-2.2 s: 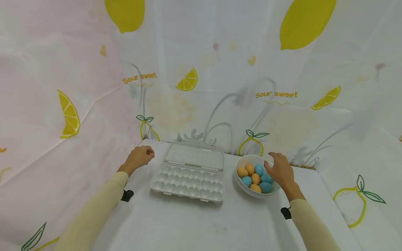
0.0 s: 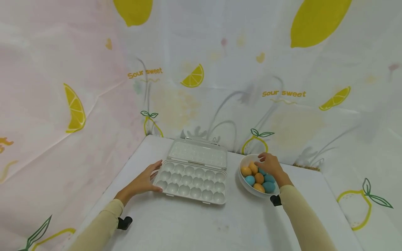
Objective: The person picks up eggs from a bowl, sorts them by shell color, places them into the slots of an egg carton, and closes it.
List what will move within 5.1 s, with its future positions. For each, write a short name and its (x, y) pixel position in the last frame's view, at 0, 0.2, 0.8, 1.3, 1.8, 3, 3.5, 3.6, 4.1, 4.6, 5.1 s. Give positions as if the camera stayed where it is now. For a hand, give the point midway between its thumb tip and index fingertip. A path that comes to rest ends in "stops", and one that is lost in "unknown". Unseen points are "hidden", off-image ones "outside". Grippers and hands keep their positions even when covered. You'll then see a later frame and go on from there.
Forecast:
orange egg: (253, 168) (253, 168) (251, 169) (252, 167) (252, 159) (227, 161) (223, 168) (221, 170) (220, 173) stops
right hand: (254, 161) (251, 163) (250, 169) (250, 168) (249, 158) (223, 158) (217, 168) (217, 169) (216, 171) stops

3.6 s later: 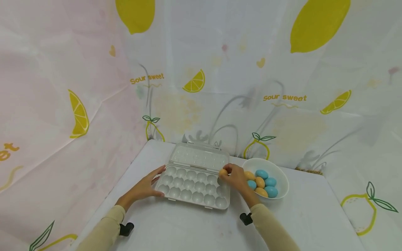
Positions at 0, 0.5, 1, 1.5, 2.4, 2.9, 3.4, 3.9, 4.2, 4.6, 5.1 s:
right hand: (218, 173) (218, 175) (218, 177) (218, 177) (234, 160) (246, 159) (244, 171) (243, 176) (243, 176) (243, 175) (245, 168)

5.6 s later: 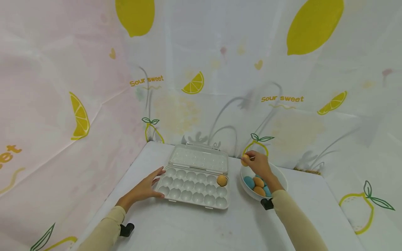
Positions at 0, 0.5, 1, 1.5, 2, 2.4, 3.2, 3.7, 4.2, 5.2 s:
orange egg: (246, 160) (233, 158) (223, 163) (214, 171) (212, 175) (212, 177) stops
right hand: (240, 158) (228, 155) (217, 161) (209, 170) (207, 174) (207, 175) (209, 175) (221, 164) (241, 166) (254, 179)

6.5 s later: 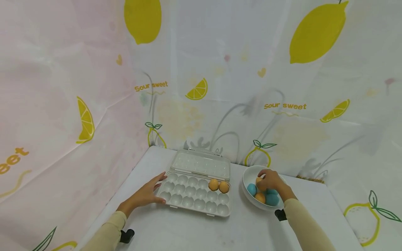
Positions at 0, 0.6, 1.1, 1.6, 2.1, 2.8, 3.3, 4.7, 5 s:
orange egg: (259, 182) (252, 171) (237, 167) (220, 170) (210, 174) (204, 180) stops
right hand: (256, 182) (247, 170) (232, 166) (215, 170) (204, 175) (198, 180) (197, 182) (209, 170) (224, 167)

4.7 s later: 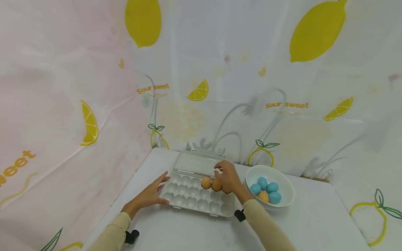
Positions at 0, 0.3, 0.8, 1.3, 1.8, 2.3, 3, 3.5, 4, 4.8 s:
orange egg: (264, 197) (264, 197) (264, 197) (264, 197) (263, 196) (263, 195) (262, 191) (250, 173) (227, 168) (200, 176)
right hand: (211, 171) (226, 167) (252, 173) (259, 185) (259, 194) (259, 195) (259, 189) (244, 173) (221, 168) (195, 176)

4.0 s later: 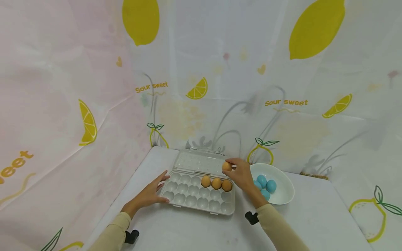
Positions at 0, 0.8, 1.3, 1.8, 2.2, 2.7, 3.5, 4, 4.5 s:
orange egg: (227, 167) (200, 174) (196, 177) stops
blue egg: (262, 181) (262, 181) (262, 181) (262, 181) (262, 181) (262, 181) (263, 183) (262, 181) (257, 165)
right hand: (221, 167) (195, 175) (191, 177) (192, 177) (220, 167) (255, 160) (258, 181) (259, 178) (252, 163)

